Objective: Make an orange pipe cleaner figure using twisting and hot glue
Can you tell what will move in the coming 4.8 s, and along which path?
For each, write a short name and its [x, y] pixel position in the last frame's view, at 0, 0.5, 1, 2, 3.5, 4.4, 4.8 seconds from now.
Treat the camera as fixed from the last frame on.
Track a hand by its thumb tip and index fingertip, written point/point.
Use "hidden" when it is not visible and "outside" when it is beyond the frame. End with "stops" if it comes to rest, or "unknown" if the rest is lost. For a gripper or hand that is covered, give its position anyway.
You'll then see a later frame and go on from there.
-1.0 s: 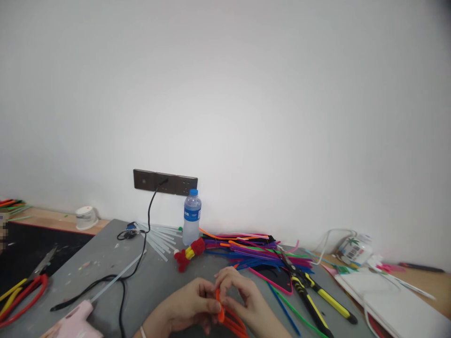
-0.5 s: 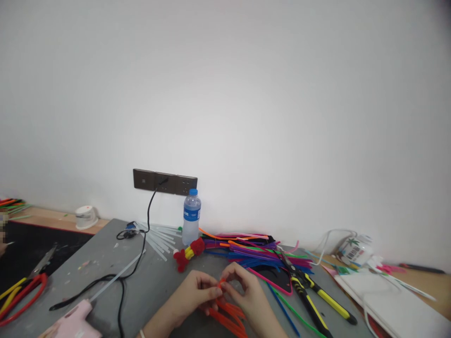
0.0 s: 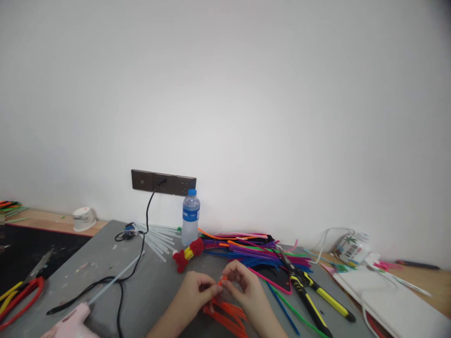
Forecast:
folded orange pipe cleaner: [222, 281] [221, 280] [221, 277] [205, 260] [208, 287] [211, 279] [211, 280]
folded orange pipe cleaner: hidden hidden hidden [221, 283] [267, 255] [244, 276] [242, 273]
left hand: [225, 286]/[221, 304] [222, 283]/[218, 302] [222, 279]/[220, 288] [210, 263]/[209, 264] [207, 289]/[216, 284] [218, 281]/[217, 280] [219, 280]/[217, 283]
right hand: [220, 280]/[225, 280] [220, 278]/[222, 281] [220, 279]/[223, 280] [231, 285]/[227, 287] [251, 254]/[244, 255] [220, 275]/[225, 279] [225, 275]/[225, 281]

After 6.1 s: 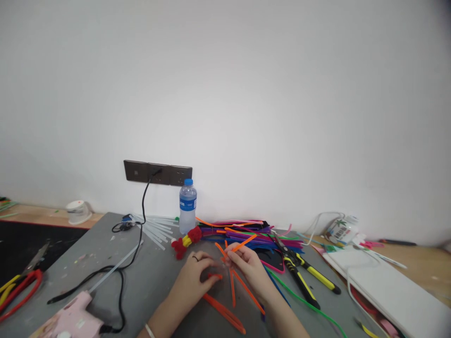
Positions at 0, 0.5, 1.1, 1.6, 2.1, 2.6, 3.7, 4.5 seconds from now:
folded orange pipe cleaner: [241, 245] [230, 263] [228, 258] [224, 274] [226, 259] [227, 256] [217, 267] [230, 254]
left hand: [216, 276]/[220, 268] [215, 259]/[208, 268] [223, 273]/[215, 281] [229, 300]/[220, 307] [225, 277]/[223, 275] [217, 265]/[217, 273] [213, 256]/[209, 257] [179, 252]/[182, 237]
right hand: [228, 251]/[228, 253] [216, 265]/[221, 267] [224, 262]/[224, 260] [222, 278]/[221, 274] [225, 259]/[224, 256] [225, 256]/[225, 254] [216, 267]/[213, 269] [231, 253]/[231, 258]

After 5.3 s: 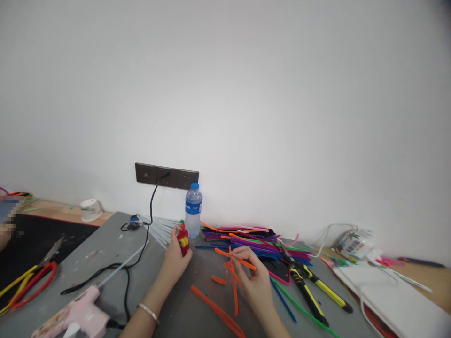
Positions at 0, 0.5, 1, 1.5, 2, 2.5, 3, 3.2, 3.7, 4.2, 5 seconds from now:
folded orange pipe cleaner: [235, 258] [235, 259] [237, 257] [236, 258] [237, 257] [235, 258] [224, 269] [224, 267] [224, 270] [224, 275] [227, 280]
red and yellow pipe cleaner figure: [183, 240] [187, 236] [197, 247] [190, 236] stops
left hand: [188, 246]/[177, 226] [190, 241]/[185, 228] [190, 255]/[193, 241] [192, 246]/[184, 232] [191, 250]/[184, 231] [215, 266]/[218, 267] [222, 266]/[220, 265] [218, 265]/[217, 261] [220, 266]/[216, 269] [224, 276]/[216, 282] [231, 299]/[226, 296]
right hand: [235, 258]/[236, 263] [235, 257]/[236, 263] [236, 256]/[237, 262] [235, 257]/[237, 263] [236, 256]/[238, 262] [233, 257]/[237, 261] [226, 271]/[226, 278] [226, 270]/[229, 279] [223, 271]/[227, 275] [228, 271]/[230, 275] [225, 286]/[224, 286]

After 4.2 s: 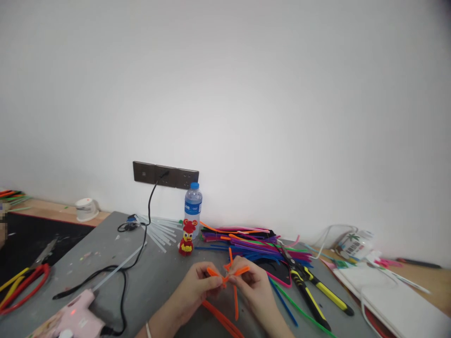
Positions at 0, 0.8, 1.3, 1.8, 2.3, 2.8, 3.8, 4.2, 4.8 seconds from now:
folded orange pipe cleaner: [225, 279] [228, 283] [229, 272] [227, 270] [227, 267] [226, 265] [226, 264] [227, 266] [230, 262]
left hand: [225, 280]/[217, 285] [233, 303]/[227, 300] [231, 281]/[218, 289] [227, 286]/[224, 291] [223, 273]/[228, 289] [221, 272]/[224, 291] [223, 276]/[229, 280] [225, 271]/[225, 273] [218, 266]/[219, 257]
right hand: [230, 275]/[231, 279] [227, 291]/[225, 290] [225, 275]/[228, 279] [223, 267]/[230, 273] [224, 265]/[229, 270] [224, 265]/[226, 267] [228, 263]/[232, 264] [230, 263]/[238, 270] [233, 259]/[238, 265]

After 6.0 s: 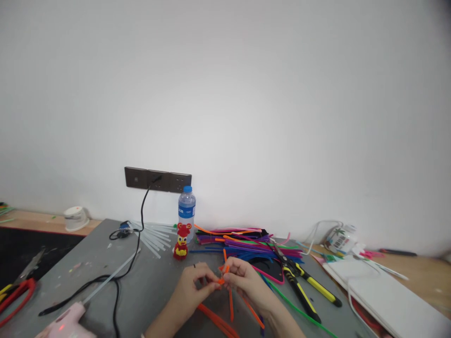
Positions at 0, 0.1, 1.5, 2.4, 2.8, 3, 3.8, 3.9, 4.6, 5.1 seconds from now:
folded orange pipe cleaner: [222, 279] [223, 281] [232, 312] [217, 269] [217, 270] [217, 270] [217, 273] [216, 272] [212, 283] [213, 280]
left hand: [220, 283]/[220, 289] [221, 286]/[221, 290] [235, 323]/[233, 319] [218, 273]/[215, 275] [219, 274]/[214, 277] [219, 274]/[215, 280] [220, 277]/[216, 282] [215, 276]/[214, 282] [207, 283]/[214, 287] [209, 282]/[214, 281]
right hand: [222, 278]/[226, 275] [223, 282]/[225, 277] [234, 330]/[231, 308] [215, 274]/[221, 274] [215, 278]/[220, 279] [217, 275]/[220, 276] [218, 271]/[223, 275] [215, 272]/[222, 279] [219, 282]/[217, 285] [221, 284]/[217, 284]

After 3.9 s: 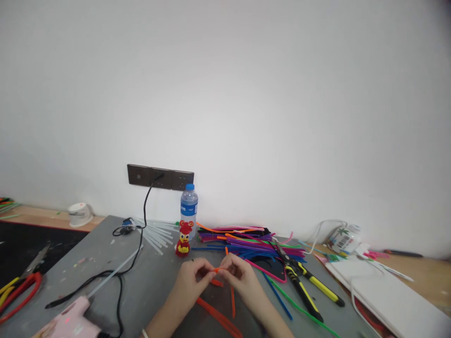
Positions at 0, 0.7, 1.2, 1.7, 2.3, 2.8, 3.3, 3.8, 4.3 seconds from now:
folded orange pipe cleaner: [217, 283] [217, 283] [217, 283] [217, 283] [217, 283] [217, 282] [215, 272] [217, 275] [218, 277]
folded orange pipe cleaner: [218, 269] [214, 280] [215, 277] [217, 272] [216, 274] [219, 269] [223, 267] [220, 271] [221, 275]
left hand: [217, 273]/[215, 280] [209, 280]/[216, 284] [211, 279]/[216, 278] [212, 273]/[213, 275] [207, 276]/[213, 283] [209, 283]/[213, 280] [214, 275]/[216, 273] [220, 273]/[214, 263] [220, 274]/[214, 265]
right hand: [217, 269]/[225, 276] [221, 279]/[219, 282] [223, 282]/[219, 281] [220, 273]/[219, 276] [222, 274]/[217, 276] [222, 269]/[223, 273] [222, 266]/[226, 273] [219, 270]/[223, 278] [219, 272]/[224, 281]

